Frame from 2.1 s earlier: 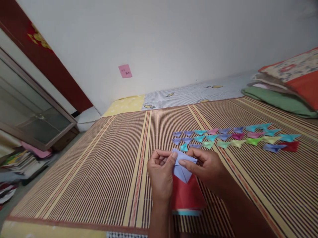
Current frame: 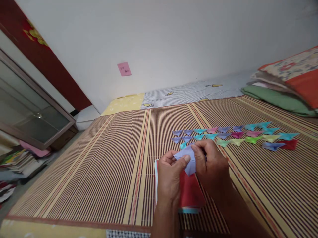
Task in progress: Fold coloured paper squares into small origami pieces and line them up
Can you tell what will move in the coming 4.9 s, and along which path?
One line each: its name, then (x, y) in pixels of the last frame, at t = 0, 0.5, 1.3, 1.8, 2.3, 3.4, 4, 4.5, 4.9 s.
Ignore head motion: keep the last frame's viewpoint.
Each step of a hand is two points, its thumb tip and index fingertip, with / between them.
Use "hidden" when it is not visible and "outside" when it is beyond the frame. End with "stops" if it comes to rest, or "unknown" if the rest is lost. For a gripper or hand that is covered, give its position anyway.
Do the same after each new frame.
lavender origami paper: (187, 159) (191, 159) (180, 159) (179, 159) (183, 159) (193, 170) (192, 166) (175, 159) (174, 153)
left hand: (191, 155)/(183, 158) (185, 153)/(187, 157) (183, 155)/(178, 152) (181, 156)/(177, 155) (186, 156)/(183, 158) (199, 160)/(203, 172) (188, 159)/(192, 158) (173, 151)/(174, 151) (175, 152)/(174, 152)
right hand: (195, 146)/(193, 148) (198, 144)/(196, 147) (183, 156)/(186, 163) (186, 154)/(188, 161) (185, 154)/(187, 159) (200, 156)/(196, 158) (191, 154)/(193, 155) (190, 158)/(176, 155) (182, 156)/(179, 159)

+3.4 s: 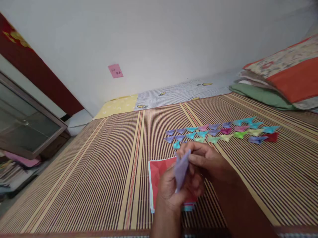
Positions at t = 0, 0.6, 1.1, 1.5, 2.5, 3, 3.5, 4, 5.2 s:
lavender origami paper: (182, 169) (182, 166) (166, 160) (164, 154) (170, 155) (170, 154) (168, 153) (166, 153) (179, 156)
left hand: (186, 159)/(192, 171) (177, 159)/(182, 158) (164, 152)/(165, 152) (165, 153)/(165, 152) (175, 153)/(175, 156) (174, 152)/(175, 157) (169, 150)/(171, 157) (167, 149)/(169, 155) (184, 162)/(173, 155)
right hand: (187, 156)/(184, 158) (181, 154)/(183, 155) (180, 158)/(166, 155) (172, 156)/(170, 160) (175, 151)/(177, 160) (175, 151)/(176, 159) (173, 151)/(176, 155) (177, 148)/(179, 142) (180, 146)/(183, 153)

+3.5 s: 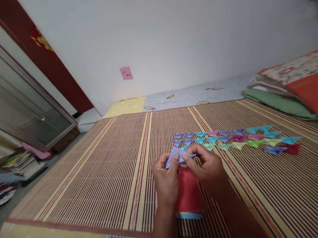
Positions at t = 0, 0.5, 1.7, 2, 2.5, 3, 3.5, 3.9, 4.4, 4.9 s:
lavender origami paper: (178, 156) (176, 156) (190, 160) (193, 157) (193, 157) (194, 157) (194, 158) (191, 161) (192, 164) (185, 159)
left hand: (180, 153)/(181, 160) (178, 151)/(180, 158) (195, 167)/(184, 158) (191, 164)/(183, 160) (188, 161)/(183, 162) (189, 159)/(185, 162) (189, 158)/(182, 157) (198, 162)/(193, 172) (202, 167)/(197, 176) (193, 161)/(191, 169)
right hand: (183, 154)/(186, 159) (188, 151)/(190, 146) (191, 150)/(194, 157) (194, 147)/(196, 155) (194, 149)/(196, 157) (194, 149)/(197, 157) (194, 149)/(196, 157) (192, 152)/(195, 159) (192, 156)/(195, 163) (193, 156)/(196, 164)

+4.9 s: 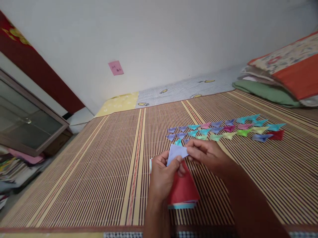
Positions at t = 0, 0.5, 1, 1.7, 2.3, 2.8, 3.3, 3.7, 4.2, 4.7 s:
lavender origami paper: (176, 153) (178, 152) (179, 154) (183, 157) (182, 156) (185, 159) (185, 152) (183, 154) (181, 151) (180, 152)
left hand: (184, 155)/(183, 162) (182, 153)/(184, 162) (186, 155)/(186, 166) (188, 156)/(187, 170) (191, 158)/(186, 165) (170, 149)/(174, 165) (182, 154)/(181, 158) (177, 153)/(177, 156) (176, 150)/(177, 155) (172, 149)/(176, 154)
right hand: (184, 150)/(188, 157) (179, 154)/(188, 160) (187, 149)/(191, 156) (183, 150)/(189, 159) (182, 155)/(188, 162) (183, 156)/(192, 161) (183, 149)/(184, 154) (181, 149)/(180, 153) (179, 148)/(175, 145) (177, 150)/(173, 145)

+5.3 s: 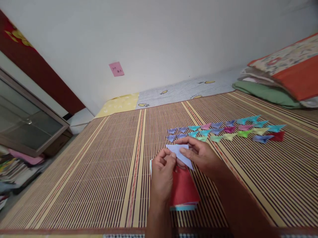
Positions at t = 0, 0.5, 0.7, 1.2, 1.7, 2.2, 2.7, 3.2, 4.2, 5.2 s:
lavender origami paper: (180, 153) (172, 147) (173, 148) (174, 150) (171, 153) (170, 153) (165, 153) (171, 151) (174, 155) (183, 160)
left hand: (177, 151)/(177, 159) (172, 149)/(172, 152) (171, 150)/(175, 150) (176, 151)/(174, 150) (177, 157)/(173, 155) (170, 154)/(169, 151) (166, 154)/(167, 152) (168, 154)/(166, 146) (172, 151)/(167, 149) (185, 155)/(186, 163)
right hand: (178, 148)/(176, 144) (176, 152)/(177, 153) (176, 154)/(178, 153) (178, 157)/(178, 153) (180, 161)/(177, 157) (176, 151)/(177, 154) (172, 153)/(169, 159) (182, 149)/(175, 151) (177, 146)/(177, 150) (179, 145)/(183, 151)

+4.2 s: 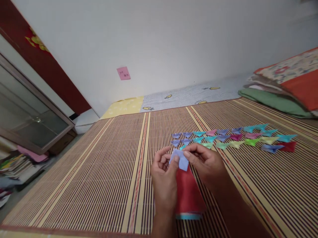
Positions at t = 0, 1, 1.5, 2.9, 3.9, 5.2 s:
lavender origami paper: (180, 160) (190, 165) (187, 164) (181, 165) stops
left hand: (179, 155)/(173, 153) (192, 161)/(193, 168) (187, 164)/(193, 163) (178, 157)/(185, 158) (176, 156)/(179, 156) (177, 155)/(176, 164)
right hand: (184, 151)/(183, 155) (185, 150)/(189, 157) (187, 147)/(185, 152) (183, 158)/(187, 164) (183, 156)/(186, 163) (180, 155)/(182, 158)

